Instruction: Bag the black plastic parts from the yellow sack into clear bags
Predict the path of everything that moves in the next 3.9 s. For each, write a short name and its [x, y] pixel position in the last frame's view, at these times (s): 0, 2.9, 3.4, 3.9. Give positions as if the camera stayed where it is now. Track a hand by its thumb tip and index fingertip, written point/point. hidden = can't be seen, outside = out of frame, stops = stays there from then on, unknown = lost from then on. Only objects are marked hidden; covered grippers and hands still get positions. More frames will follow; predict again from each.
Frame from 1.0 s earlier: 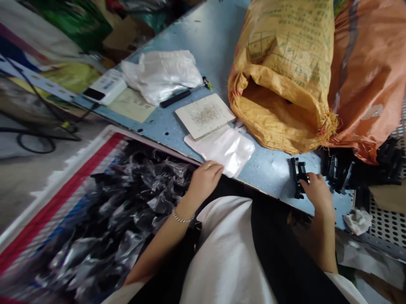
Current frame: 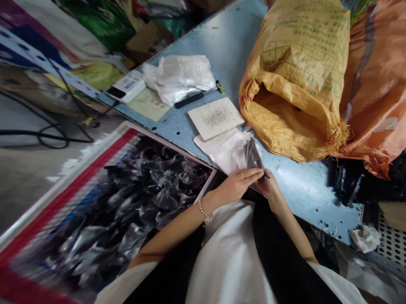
yellow woven sack: [296, 80] [289, 85] [303, 72] [322, 81]
left hand: [246, 178]/[264, 171] [274, 6]/[272, 19] [326, 9]/[312, 23] [318, 71]/[309, 80]
right hand: [253, 170]/[251, 172] [323, 45]/[327, 38] [282, 85]/[291, 72] [323, 103]/[318, 95]

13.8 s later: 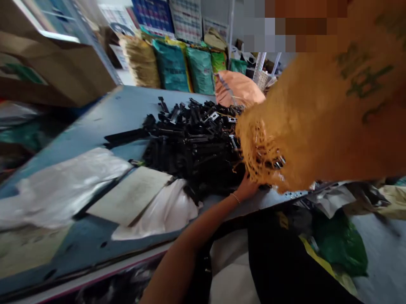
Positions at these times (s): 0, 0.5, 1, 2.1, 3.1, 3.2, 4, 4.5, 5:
yellow woven sack: hidden hidden [333, 266] [297, 207] stops
heap of black plastic parts: [193, 142] [206, 153] [228, 159] [220, 131] [219, 136] stops
black plastic part: hidden hidden hidden [242, 167] [242, 181] [242, 181] [247, 187] [231, 194] [238, 185]
left hand: [260, 189]/[265, 178] [258, 188]/[264, 178] [232, 207]/[247, 188] [223, 165]/[221, 152] [225, 186]/[225, 173] [228, 186]/[226, 175] [250, 194]/[237, 181] [233, 188]/[228, 182] [243, 183]/[233, 174]

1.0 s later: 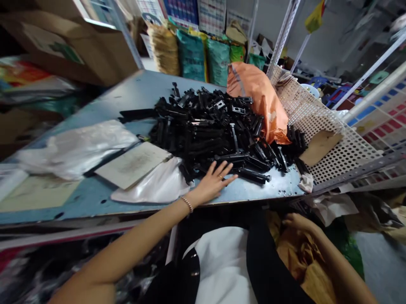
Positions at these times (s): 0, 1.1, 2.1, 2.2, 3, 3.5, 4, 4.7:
yellow woven sack: [304, 262] [268, 197] stops
heap of black plastic parts: [213, 135] [216, 113] [213, 117] stops
black plastic part: hidden [239, 157] [235, 170] [235, 170] [237, 175] [222, 179] [230, 172] hidden
black plastic part: hidden hidden [246, 154] [246, 154] [246, 154] [246, 154] [245, 157] [228, 169]
left hand: [221, 192]/[238, 176] [221, 152]/[220, 139] [219, 172]/[220, 159] [221, 172]/[221, 161] [239, 181]/[229, 167] [223, 173]/[221, 168] [235, 170]/[227, 161] [232, 171]/[223, 159]
right hand: [278, 214]/[279, 214] [246, 162]/[245, 158] [241, 174]/[241, 174] [241, 174]/[242, 173] [236, 163]/[238, 173] [227, 194]/[232, 199] [249, 165]/[249, 164] [235, 165]/[235, 176]

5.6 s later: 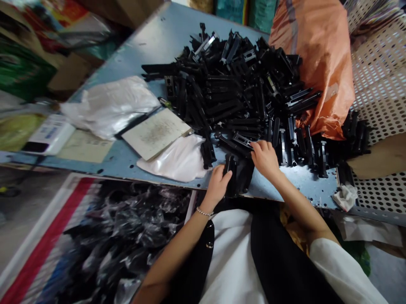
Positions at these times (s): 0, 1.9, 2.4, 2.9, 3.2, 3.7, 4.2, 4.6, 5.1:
black plastic part: [245, 142] [210, 166] [210, 174] hidden hidden hidden hidden hidden hidden
black plastic part: [233, 148] [233, 148] [229, 146] [230, 159] [240, 167] [220, 171] [218, 175] [221, 179] hidden
handful of black plastic parts: hidden [269, 136] [269, 136] [269, 136] [269, 136] [269, 136] [269, 136] [279, 142] [246, 182]
left hand: [230, 172]/[229, 166] [217, 167]/[215, 162] [217, 172]/[207, 164] [233, 165]/[234, 153] [242, 173]/[243, 171] [224, 166]/[228, 168] [221, 172]/[219, 167] [220, 170]/[221, 162] [239, 170]/[248, 168]
right hand: [250, 154]/[249, 151] [225, 195]/[228, 199] [231, 164]/[232, 162] [247, 162]/[245, 170] [249, 159]/[250, 161] [229, 191]/[236, 191] [258, 150]/[261, 152] [276, 129]/[278, 132] [247, 180]/[247, 188]

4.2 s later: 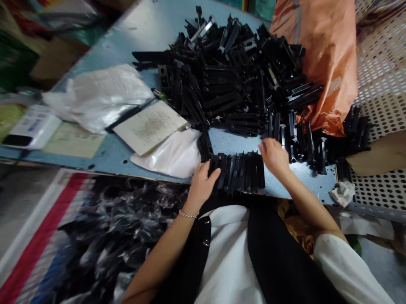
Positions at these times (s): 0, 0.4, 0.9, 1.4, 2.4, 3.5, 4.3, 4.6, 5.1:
handful of black plastic parts: [273, 128] [279, 137] [246, 179] [230, 172] [223, 172] hidden hidden hidden hidden
pair of black plastic parts: hidden hidden hidden hidden hidden [205, 168] [195, 171] [198, 159] [181, 162]
left hand: [219, 168]/[217, 163] [218, 166]/[219, 158] [238, 167]/[248, 164] [237, 168]/[229, 160] [232, 166]/[233, 170] [178, 161]/[179, 159] [170, 162]/[175, 149] [176, 175]/[186, 166] [200, 198]/[205, 181]
right hand: [257, 145]/[260, 148] [276, 125]/[278, 127] [246, 177]/[246, 185] [242, 165]/[241, 179] [270, 168]/[267, 153] [217, 176]/[211, 184] [207, 178]/[203, 188] [207, 167]/[203, 176] [193, 185]/[197, 188]

